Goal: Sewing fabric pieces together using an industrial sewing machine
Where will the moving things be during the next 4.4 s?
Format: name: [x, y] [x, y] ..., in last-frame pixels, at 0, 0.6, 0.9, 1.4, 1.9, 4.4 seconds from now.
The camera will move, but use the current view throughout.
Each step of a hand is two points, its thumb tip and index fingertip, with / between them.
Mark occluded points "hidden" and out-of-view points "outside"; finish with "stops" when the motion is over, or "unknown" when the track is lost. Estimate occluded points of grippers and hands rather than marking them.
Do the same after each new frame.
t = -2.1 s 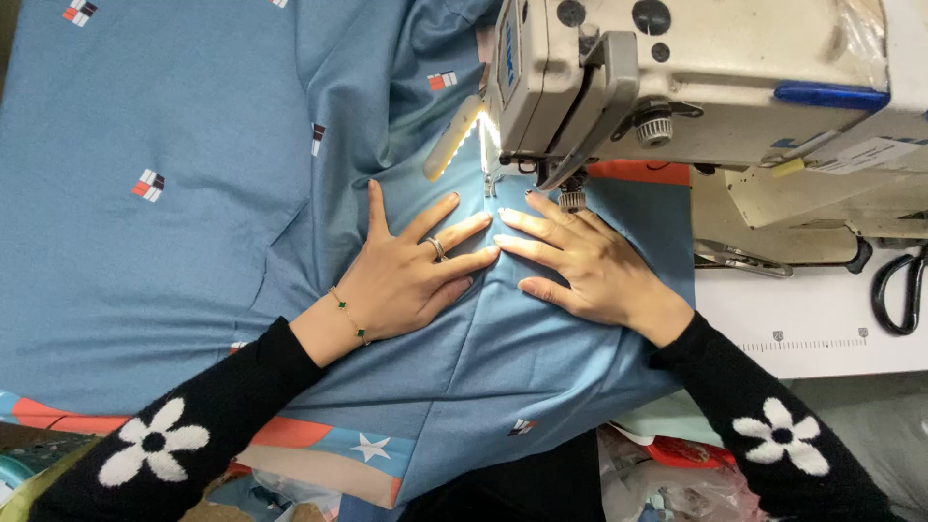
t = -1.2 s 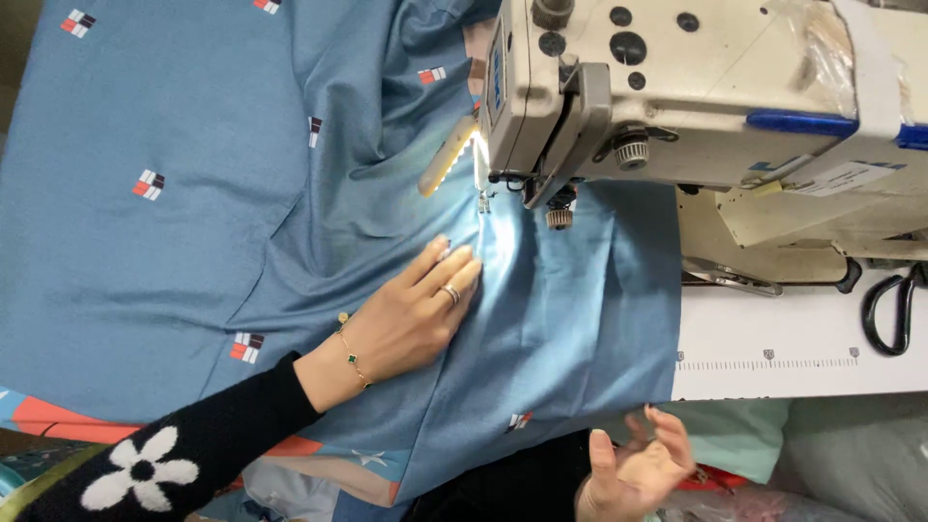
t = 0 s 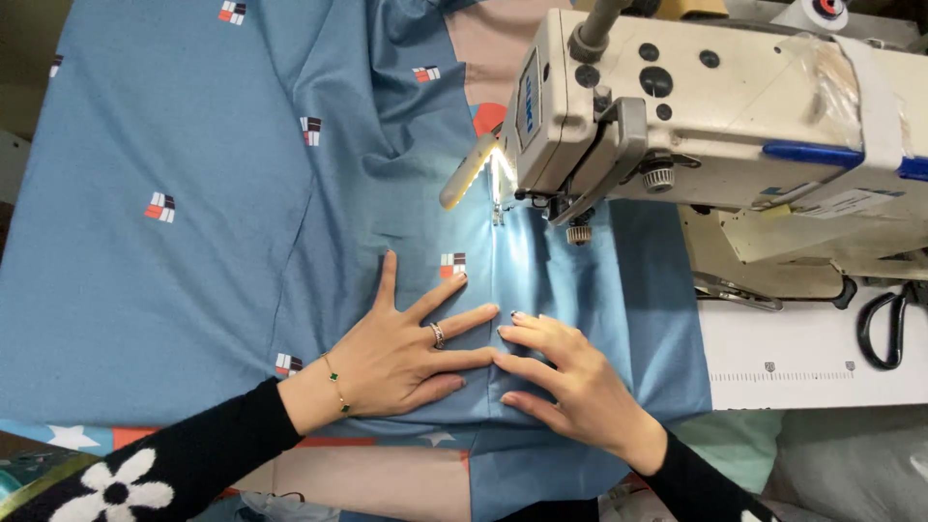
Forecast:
blue patterned fabric sheet: [334, 246] [349, 236] [348, 229] [344, 211] [351, 231] [352, 247]
left hand: [463, 387]/[501, 355] [468, 344]/[502, 319] [470, 314]/[504, 291] [469, 276]/[499, 256] [480, 333]/[500, 294] [227, 202]/[243, 160]
right hand: [507, 397]/[498, 361] [522, 365]/[505, 336] [525, 339]/[507, 307] [525, 299]/[504, 272] [514, 319]/[497, 282] [618, 439]/[627, 463]

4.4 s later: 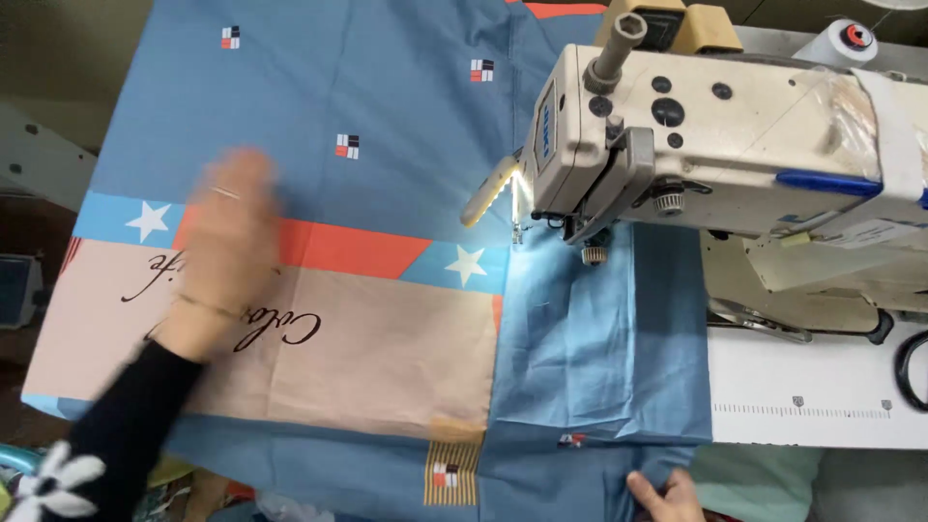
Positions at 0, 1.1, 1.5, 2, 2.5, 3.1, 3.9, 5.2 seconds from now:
blue patterned fabric sheet: [370, 261] [377, 270] [374, 253] [363, 238] [368, 249] [365, 237] [372, 233] [372, 277]
left hand: [256, 215]/[273, 178] [492, 432]/[521, 406] [487, 366]/[525, 351] [485, 300]/[516, 292] [493, 382]/[513, 326] [490, 332]/[513, 289] [187, 312]/[209, 238] [319, 213]/[324, 175]
right hand: [631, 468]/[639, 494] [532, 431]/[521, 397] [540, 384]/[523, 340] [538, 318]/[522, 282] [533, 383]/[522, 327] [533, 336]/[526, 285] [579, 474]/[624, 484] [626, 477]/[617, 442]

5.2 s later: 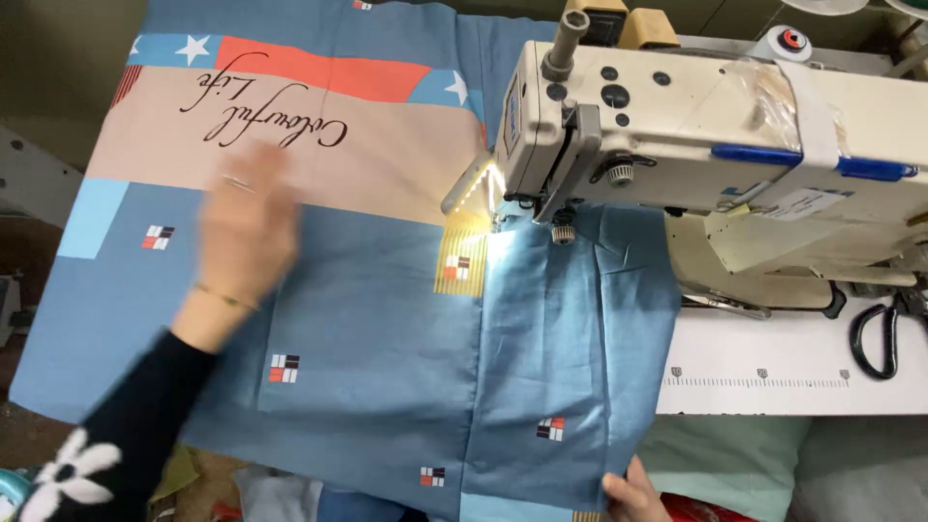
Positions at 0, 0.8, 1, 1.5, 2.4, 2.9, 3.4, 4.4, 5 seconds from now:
blue patterned fabric sheet: [348, 268] [355, 252] [349, 240] [356, 232] [353, 217] [349, 225] [348, 220] [345, 240] [348, 235]
left hand: [295, 205]/[299, 168] [461, 381]/[491, 355] [454, 396]/[489, 373] [460, 351]/[493, 335] [469, 268]/[496, 255] [471, 347]/[491, 294] [472, 287]/[494, 247] [305, 173]/[316, 151] [464, 339]/[493, 300]
right hand: [600, 459]/[593, 429] [503, 389]/[499, 363] [502, 391]/[493, 363] [508, 362]/[496, 325] [517, 273]/[503, 243] [509, 348]/[502, 291] [516, 295]/[505, 246] [513, 355]/[497, 305] [509, 346]/[501, 289]

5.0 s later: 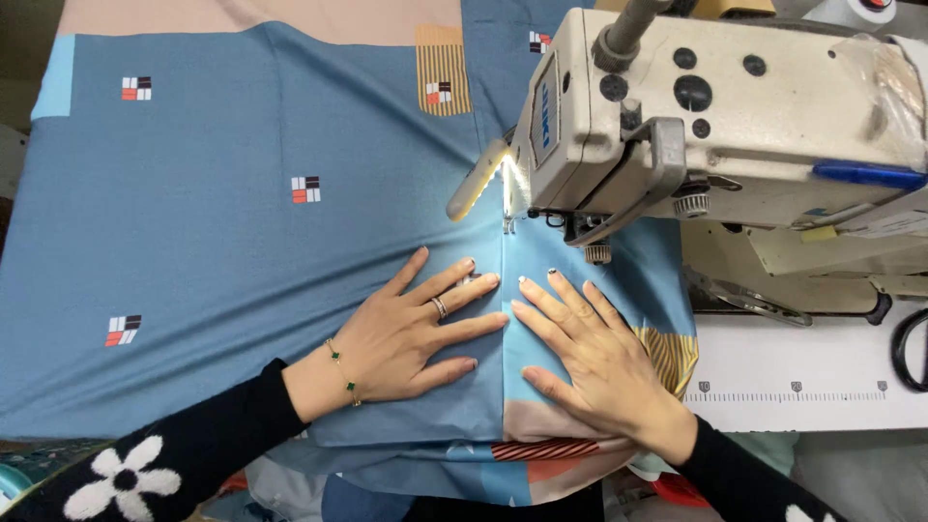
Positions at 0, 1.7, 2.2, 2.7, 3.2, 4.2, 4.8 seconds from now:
blue patterned fabric sheet: [334, 246] [345, 241] [368, 253] [352, 263] [345, 262] [347, 230] [345, 256]
left hand: [473, 366]/[506, 321] [226, 3]/[226, 23] [377, 237]/[350, 190] [503, 415]/[530, 353] [470, 427]/[509, 399] [477, 297]/[518, 279] [54, 273]/[2, 272]

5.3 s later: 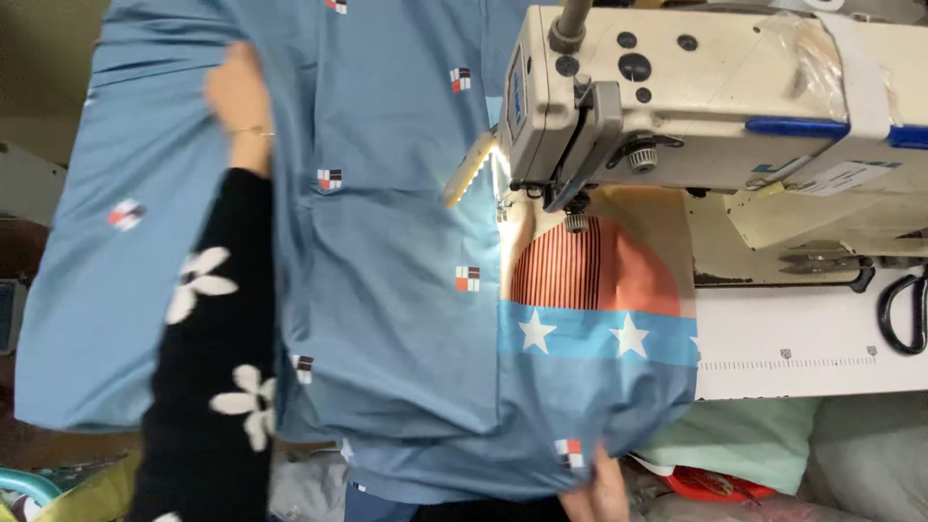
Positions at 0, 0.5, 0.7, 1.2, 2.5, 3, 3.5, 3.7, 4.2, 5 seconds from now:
blue patterned fabric sheet: [348, 254] [351, 276] [339, 248] [349, 258] [347, 240] [353, 229] [350, 232] [333, 233] [306, 229] [342, 245]
left hand: [246, 64]/[246, 62] [204, 135]/[206, 112] [399, 283]/[412, 243] [475, 378]/[503, 344] [476, 320]/[511, 305] [479, 284]/[512, 269] [475, 313]/[495, 277] [457, 310]/[488, 279] [510, 419]/[510, 295] [495, 403]/[513, 316]
right hand: [607, 443]/[594, 423] [632, 474]/[630, 460] [637, 427]/[636, 410] [690, 436]/[717, 432] [516, 327]/[505, 294] [522, 294]/[509, 260] [658, 287]/[715, 268] [562, 320]/[624, 312] [435, 362]/[459, 343] [712, 399]/[742, 370]

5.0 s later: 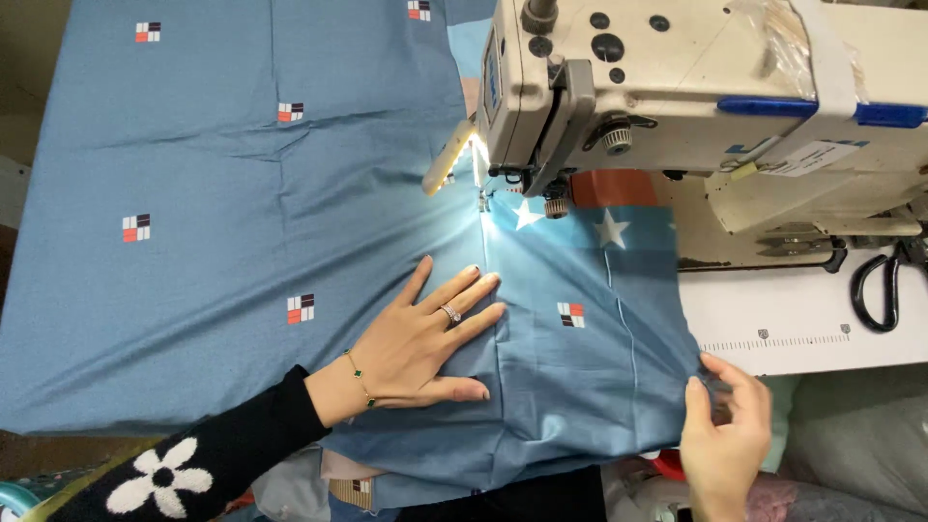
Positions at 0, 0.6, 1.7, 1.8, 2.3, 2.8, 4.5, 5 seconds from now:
blue patterned fabric sheet: [326, 239] [319, 240] [326, 240] [326, 239] [324, 233] [321, 230] [352, 212] [348, 234]
left hand: [487, 395]/[503, 307] [442, 322]/[479, 299] [488, 366]/[503, 319] [485, 370]/[504, 330] [451, 370]/[489, 356] [448, 323]/[487, 311] outside/[217, 13] [158, 92]/[150, 76]
right hand: [702, 384]/[730, 355] [635, 312]/[697, 300] [692, 328]/[731, 290] [603, 337]/[605, 310] [507, 373]/[491, 341] [505, 333]/[484, 300] unknown

